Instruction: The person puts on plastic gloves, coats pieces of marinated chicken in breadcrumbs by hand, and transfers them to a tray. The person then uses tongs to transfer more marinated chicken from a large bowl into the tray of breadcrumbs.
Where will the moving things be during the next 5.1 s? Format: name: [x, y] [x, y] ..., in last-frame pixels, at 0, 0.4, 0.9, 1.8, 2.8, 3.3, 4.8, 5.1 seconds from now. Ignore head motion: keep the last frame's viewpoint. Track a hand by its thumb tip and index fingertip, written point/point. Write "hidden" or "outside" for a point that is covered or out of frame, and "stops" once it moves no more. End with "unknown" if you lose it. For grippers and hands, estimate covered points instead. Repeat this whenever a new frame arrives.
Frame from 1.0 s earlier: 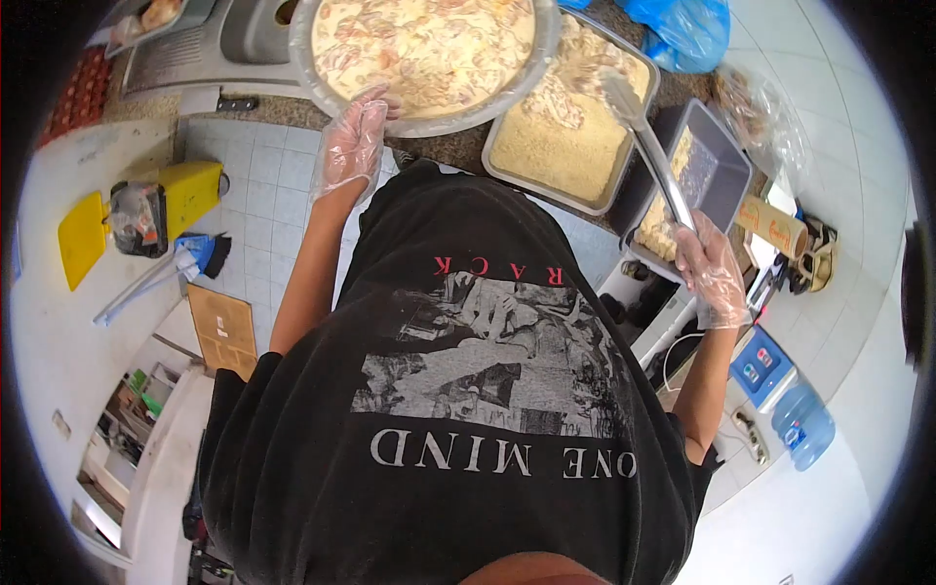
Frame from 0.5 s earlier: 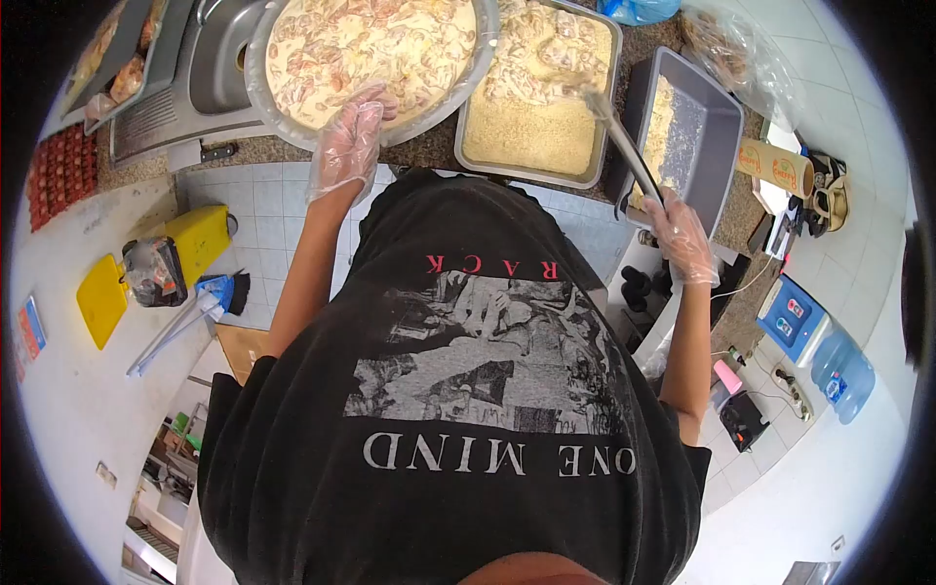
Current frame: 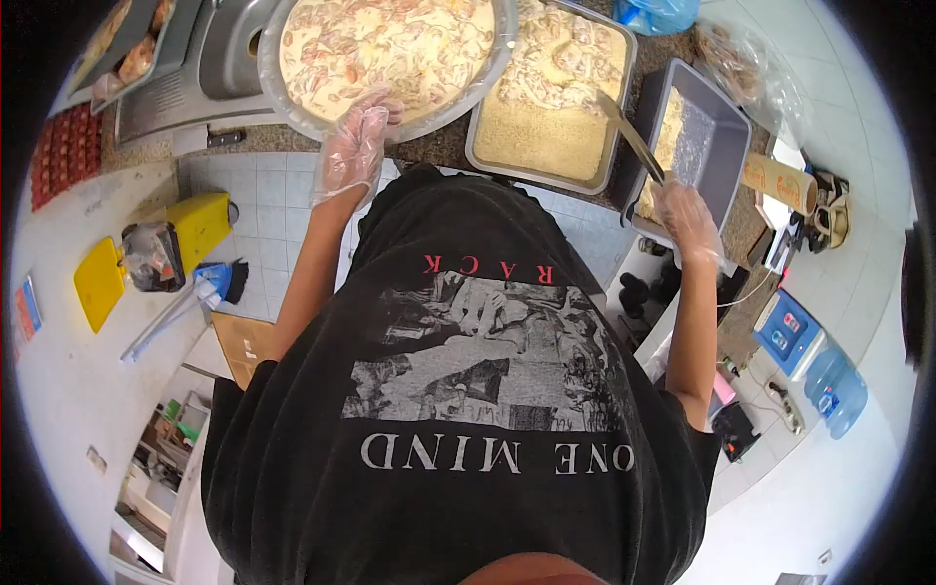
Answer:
metal tongs: [633, 140] [633, 114] [447, 99] [469, 89] [434, 91] [425, 89] [477, 86] [452, 88]
left hand: [382, 109]/[390, 95] [339, 130]/[345, 112] [288, 167]/[294, 144] [286, 169]/[292, 147] [296, 154]/[301, 133] stops
right hand: [655, 189]/[673, 191] [668, 169]/[684, 164] [540, 107]/[536, 78] [535, 110]/[552, 100] [508, 109]/[519, 89] [498, 105]/[499, 82] [546, 116]/[568, 94] [515, 109]/[535, 92]

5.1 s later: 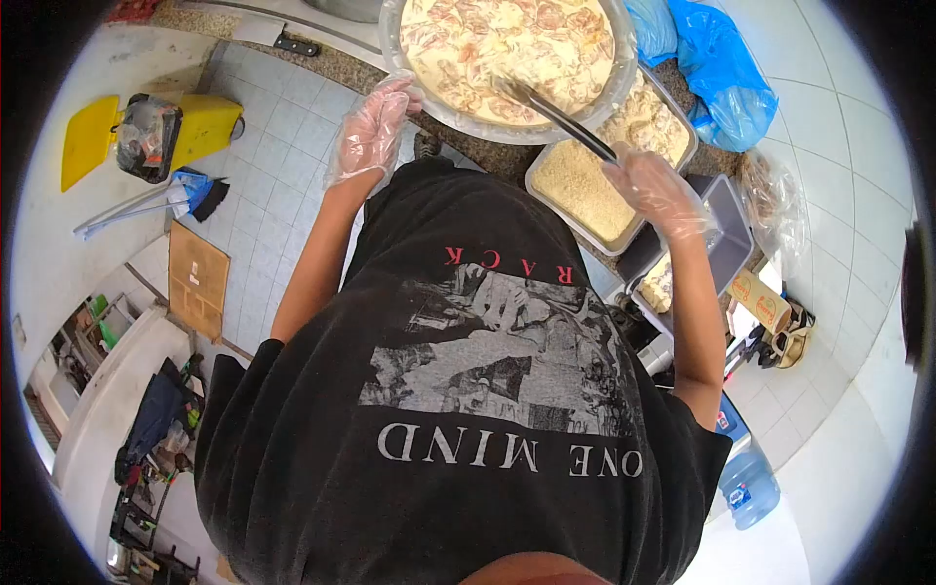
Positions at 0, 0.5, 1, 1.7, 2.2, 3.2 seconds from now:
metal tongs: [563, 120] [640, 121] [569, 137] [640, 246] [625, 231] [584, 137]
marinated chicken piece: [502, 88] [572, 69] [501, 93] [619, 173] [592, 170] [574, 166]
left hand: [404, 100]/[413, 82] [408, 98]/[416, 83] [418, 96]/[425, 81] [512, 104]/[517, 95] [492, 91]/[498, 83] [378, 91]/[388, 78]
right hand: [608, 166]/[625, 159] [668, 185]/[689, 174] [612, 186]/[625, 185] [642, 307]/[643, 311] [618, 286]/[630, 292] [642, 180]/[652, 152]

